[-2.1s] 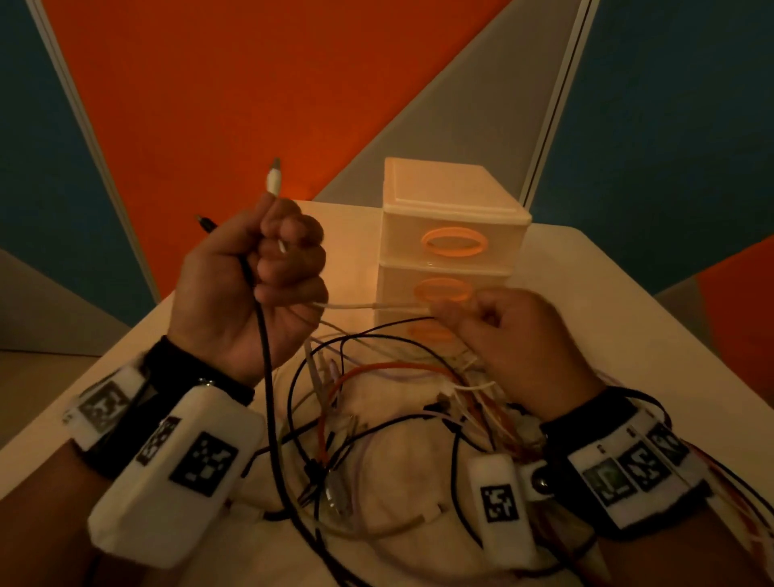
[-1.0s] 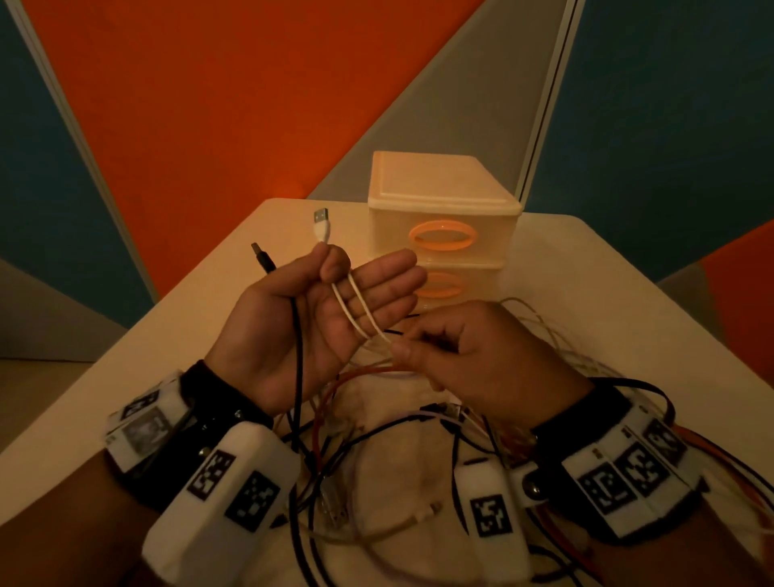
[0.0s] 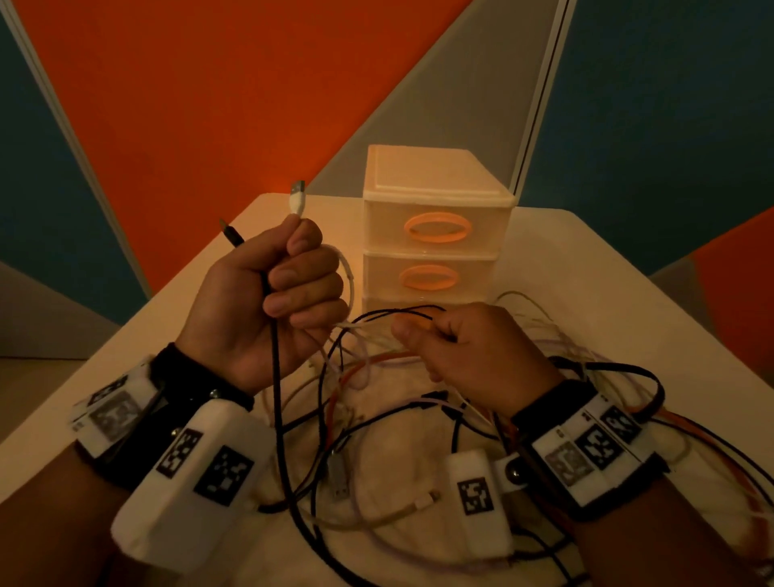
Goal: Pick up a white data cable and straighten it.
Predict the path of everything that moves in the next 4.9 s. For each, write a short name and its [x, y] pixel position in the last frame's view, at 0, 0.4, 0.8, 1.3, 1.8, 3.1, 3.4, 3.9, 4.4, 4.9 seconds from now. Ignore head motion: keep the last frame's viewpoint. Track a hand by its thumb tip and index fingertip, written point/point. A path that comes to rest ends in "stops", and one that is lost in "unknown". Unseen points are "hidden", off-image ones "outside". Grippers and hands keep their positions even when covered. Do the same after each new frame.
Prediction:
white data cable: [350, 290] [359, 296] [366, 303] [359, 297] [370, 322] [339, 321] [323, 315] [345, 324] [345, 315] [345, 330]
black data cable: [278, 418] [270, 408] [278, 403] [279, 408] [306, 413] [300, 427] [268, 415] [275, 419] [317, 426] [298, 427]
left hand: [313, 231]/[309, 253] [324, 236]/[317, 264] [335, 241]/[325, 272] [325, 234]/[322, 265] [352, 259]/[350, 293] [290, 228]/[284, 255] [275, 211]/[265, 242] [358, 272]/[340, 303] [324, 251]/[330, 281] [296, 238]/[280, 263]
right hand: [396, 323]/[434, 361] [409, 321]/[419, 345] [395, 311]/[389, 343] [406, 302]/[393, 326] [393, 281]/[388, 284] [398, 330]/[396, 340] [388, 317]/[438, 353] [424, 297]/[413, 304] [371, 328]/[373, 333] [389, 335]/[384, 357]

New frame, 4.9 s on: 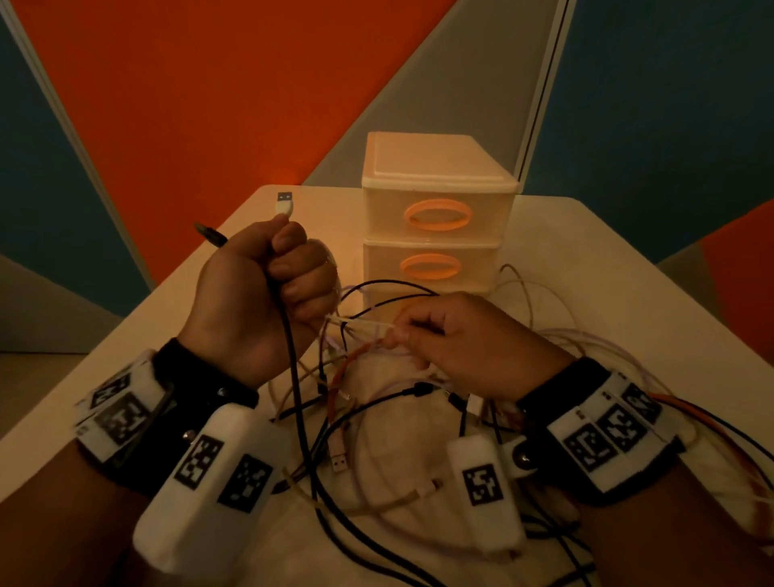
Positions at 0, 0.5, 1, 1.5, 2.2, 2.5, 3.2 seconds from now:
white data cable: [345, 320] [339, 287] [350, 308] [351, 317] [350, 306] [346, 293] [324, 234]
black data cable: [299, 418] [285, 420] [283, 410] [302, 414] [303, 416] [292, 413] [285, 402]
left hand: [294, 226]/[278, 252] [299, 226]/[279, 251] [365, 269]/[345, 299] [360, 258]/[357, 297] [274, 212]/[278, 242] [227, 190]/[232, 219] [273, 200]/[279, 237]
right hand: [390, 325]/[385, 347] [389, 305]/[406, 350] [407, 278]/[424, 312] [393, 282]/[386, 284] [389, 333]/[396, 348] [415, 352]/[428, 350] [357, 339]/[348, 315]

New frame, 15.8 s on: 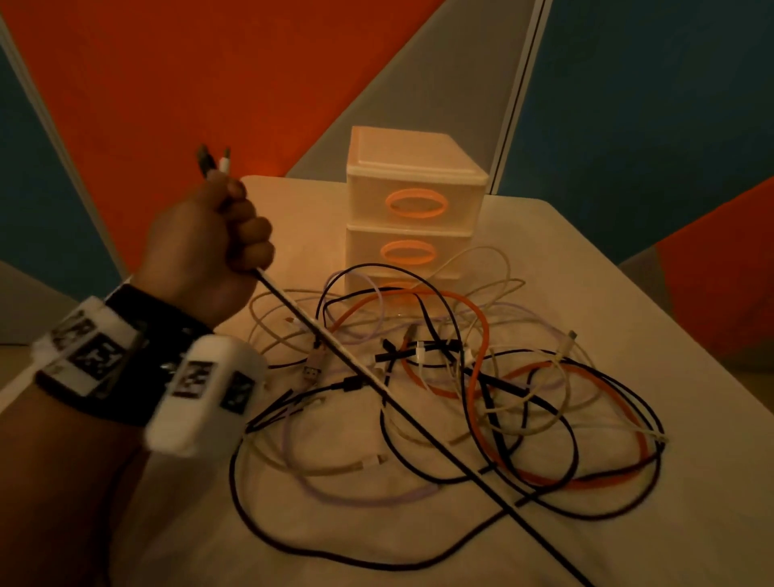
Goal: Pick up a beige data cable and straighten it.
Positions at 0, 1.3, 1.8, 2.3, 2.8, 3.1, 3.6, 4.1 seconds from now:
white data cable: hidden hidden [332, 408] [312, 393] [317, 391] [314, 386] [316, 395] [317, 386]
beige data cable: [556, 369] [556, 369] [556, 369] [556, 369] [535, 373] [622, 305] [466, 322] [378, 274]

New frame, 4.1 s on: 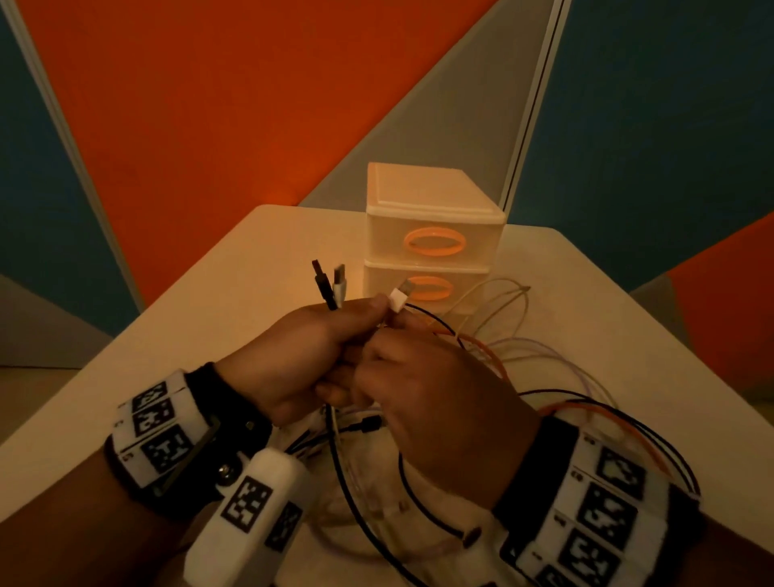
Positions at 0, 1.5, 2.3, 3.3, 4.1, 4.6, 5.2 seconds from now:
white data cable: [335, 430] [361, 416] [355, 406] [346, 394] [343, 424] [338, 361] [350, 386]
black data cable: [340, 474] [373, 448] [363, 443] [361, 439] [338, 453] [373, 439] [375, 456]
beige data cable: [393, 309] [380, 317] [368, 336] [378, 305] [416, 327] [363, 312] [407, 341]
left hand: [392, 300]/[408, 336] [312, 250]/[322, 270] [335, 266]/[347, 282] [294, 244]/[325, 274] [350, 261]/[342, 303] [309, 240]/[318, 279] [346, 265]/[339, 305]
right hand: [371, 372]/[364, 392] [414, 327]/[412, 329] [410, 307]/[403, 325] [429, 328]/[418, 345] [445, 298]/[453, 321] [387, 325]/[380, 342] [431, 325]/[462, 350]

